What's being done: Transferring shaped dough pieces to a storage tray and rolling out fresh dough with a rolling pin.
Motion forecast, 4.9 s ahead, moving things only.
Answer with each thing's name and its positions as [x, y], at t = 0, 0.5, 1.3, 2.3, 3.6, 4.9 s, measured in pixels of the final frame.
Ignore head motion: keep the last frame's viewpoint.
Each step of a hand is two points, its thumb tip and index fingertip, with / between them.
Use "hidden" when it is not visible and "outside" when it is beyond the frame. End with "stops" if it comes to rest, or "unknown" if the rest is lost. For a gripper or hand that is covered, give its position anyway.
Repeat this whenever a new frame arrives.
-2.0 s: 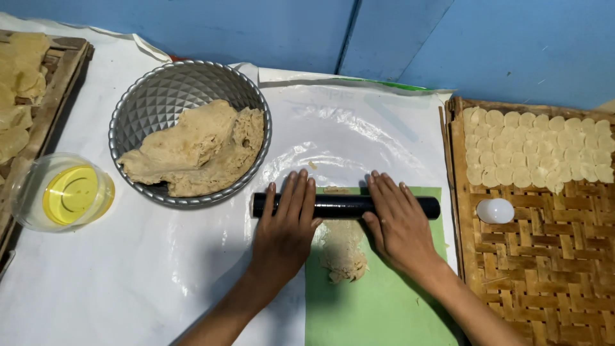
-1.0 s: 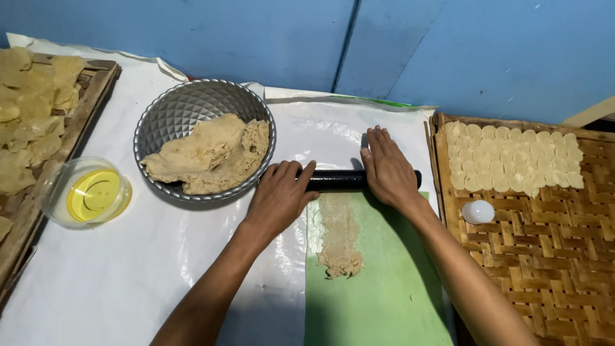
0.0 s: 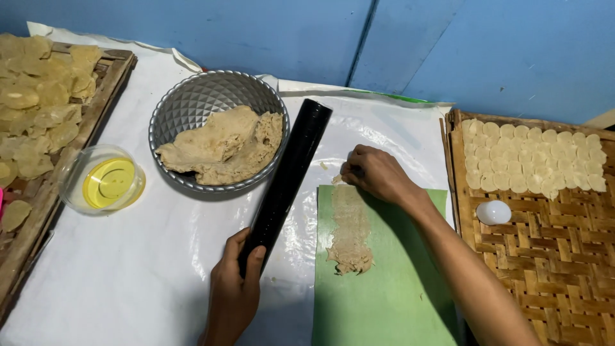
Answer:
black rolling pin: [283, 187] [284, 179] [326, 165] [343, 184] [343, 199] [362, 154]
left hand: [256, 253]/[250, 232] [257, 245]/[251, 230] [291, 204]/[277, 176] [316, 200]/[316, 172] [330, 213]/[316, 176] [323, 188]/[315, 176]
right hand: [346, 177]/[348, 173] [334, 207]/[331, 203] [381, 181]/[374, 176] [429, 185]/[428, 191] [375, 201]/[380, 171] [345, 177]/[340, 169]

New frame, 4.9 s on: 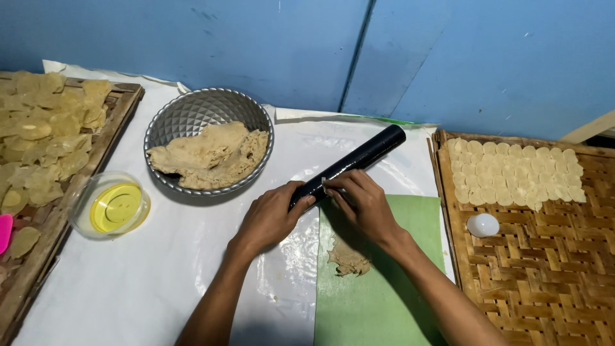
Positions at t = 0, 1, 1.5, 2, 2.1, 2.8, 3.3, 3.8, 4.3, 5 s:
black rolling pin: [344, 169] [295, 148] [309, 154] [308, 155] [308, 155] [303, 156] [312, 158] [335, 211] [331, 201] [331, 187]
small torn lump of dough: [353, 265] [354, 266] [352, 275] [374, 280] [378, 275] [332, 209] [328, 212] hidden hidden hidden
left hand: [308, 201]/[302, 191] [279, 183]/[293, 192] [290, 190]/[297, 198] [290, 192]/[297, 198] [289, 192]/[296, 197] [288, 187]/[296, 194] [299, 197]/[298, 194] [303, 221]/[315, 198] [319, 202]/[301, 172] [317, 160]/[300, 138]
right hand: [329, 191]/[325, 184] [354, 267]/[352, 253] [355, 287]/[348, 270] [378, 286]/[372, 268] [382, 282]/[378, 267] [333, 206]/[338, 198] [327, 222]/[329, 208] [351, 209]/[354, 185] [343, 193]/[347, 167] [346, 151]/[355, 135]

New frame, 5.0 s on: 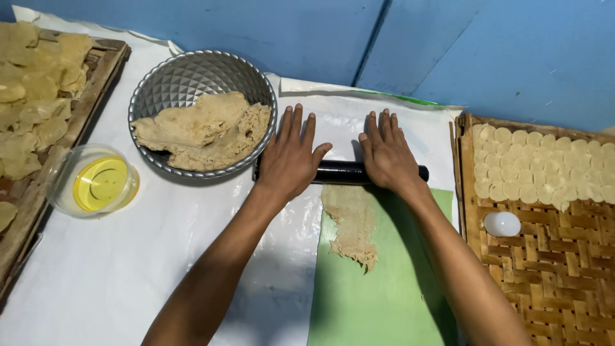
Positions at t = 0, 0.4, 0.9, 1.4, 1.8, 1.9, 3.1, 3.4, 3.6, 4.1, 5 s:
black rolling pin: [341, 173] [345, 162] [339, 150] [340, 149] [338, 148] [338, 147] [336, 199] [338, 180] [337, 195] [331, 172] [316, 157]
left hand: [329, 143]/[311, 116] [309, 174]/[308, 144] [314, 157]/[300, 156] [315, 157]/[299, 155] [314, 171]/[304, 153] [313, 172]/[302, 152] [328, 207]/[305, 168] [323, 159]/[301, 134] [322, 204]/[304, 166] [305, 189]/[299, 156] [304, 175]/[282, 160]
right hand: [361, 134]/[373, 115] [394, 106]/[384, 98] [355, 159]/[352, 151] [348, 188]/[344, 182] [334, 195]/[333, 190] [337, 191]/[335, 189] [358, 197]/[362, 164] [357, 151]/[361, 129] [359, 182]/[364, 155] [351, 129]/[364, 112] [333, 185]/[337, 190]

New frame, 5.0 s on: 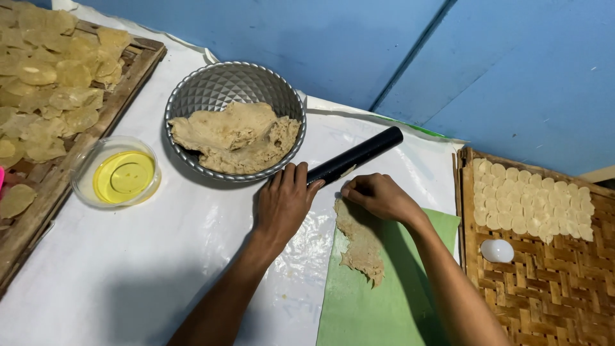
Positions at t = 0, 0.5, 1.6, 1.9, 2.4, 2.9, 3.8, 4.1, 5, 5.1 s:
black rolling pin: [334, 167] [334, 166] [338, 164] [341, 166] [343, 163] [351, 167] [365, 200] [363, 202] [378, 168] [380, 171]
left hand: [321, 183]/[301, 167] [320, 182]/[300, 168] [320, 189]/[301, 178] [325, 190]/[304, 182] [325, 192]/[303, 183] [326, 197]/[310, 180] [344, 199]/[337, 164] [346, 203]/[334, 165] [346, 182]/[335, 170] [347, 184]/[336, 175]
right hand: [348, 195]/[350, 200] [338, 208]/[344, 196] [374, 184]/[380, 174] [389, 220]/[394, 217] [386, 217]/[385, 207] [402, 241]/[403, 229] [402, 198]/[408, 174] [400, 204]/[409, 179] [417, 179]/[417, 163] [406, 180]/[408, 165]

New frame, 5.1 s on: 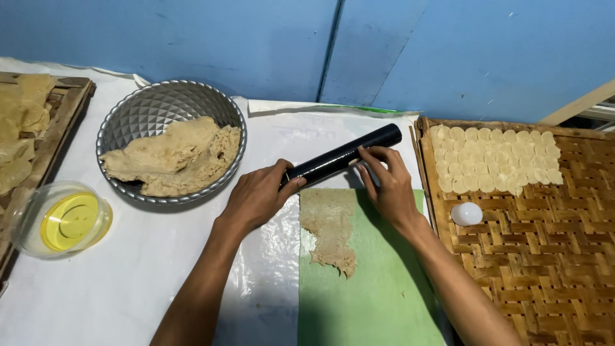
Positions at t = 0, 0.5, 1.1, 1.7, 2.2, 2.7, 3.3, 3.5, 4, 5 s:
black rolling pin: [329, 162] [318, 151] [323, 195] [319, 211] [319, 197] [322, 195] [326, 210] [328, 199] [303, 134] [320, 152]
left hand: [298, 183]/[289, 175] [285, 183]/[279, 182] [295, 215]/[293, 187] [296, 231]/[304, 201] [305, 192]/[295, 165] [305, 190]/[294, 165] [304, 219]/[292, 188] [305, 215]/[285, 197] [275, 178]/[274, 191] [290, 191]/[283, 196]
right hand: [361, 165]/[359, 151] [353, 201]/[354, 199] [368, 223]/[356, 212] [355, 221]/[363, 188] [351, 184]/[357, 158] [350, 192]/[355, 161] [352, 266]/[354, 258] [359, 275]/[357, 263] [360, 205]/[364, 201] [362, 207]/[360, 202]

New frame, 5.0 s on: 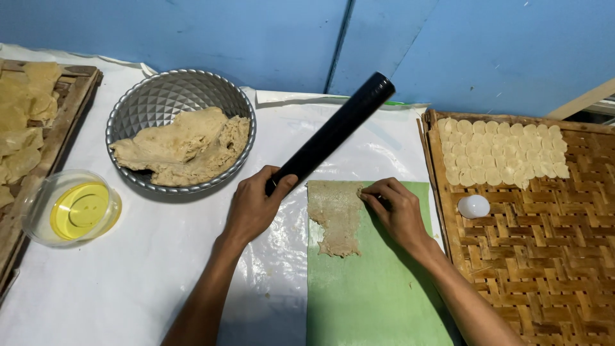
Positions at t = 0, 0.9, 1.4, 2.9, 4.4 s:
black rolling pin: [324, 140] [331, 185] [331, 205] [330, 189] [328, 203]
left hand: [294, 179]/[286, 184] [309, 198]/[317, 173] [303, 219]/[307, 194] [317, 176]/[300, 152] [309, 227]/[308, 189]
right hand: [365, 196]/[363, 191] [372, 178]/[376, 153] [372, 236]/[382, 202] [368, 178]/[376, 158] [367, 219]/[377, 183]

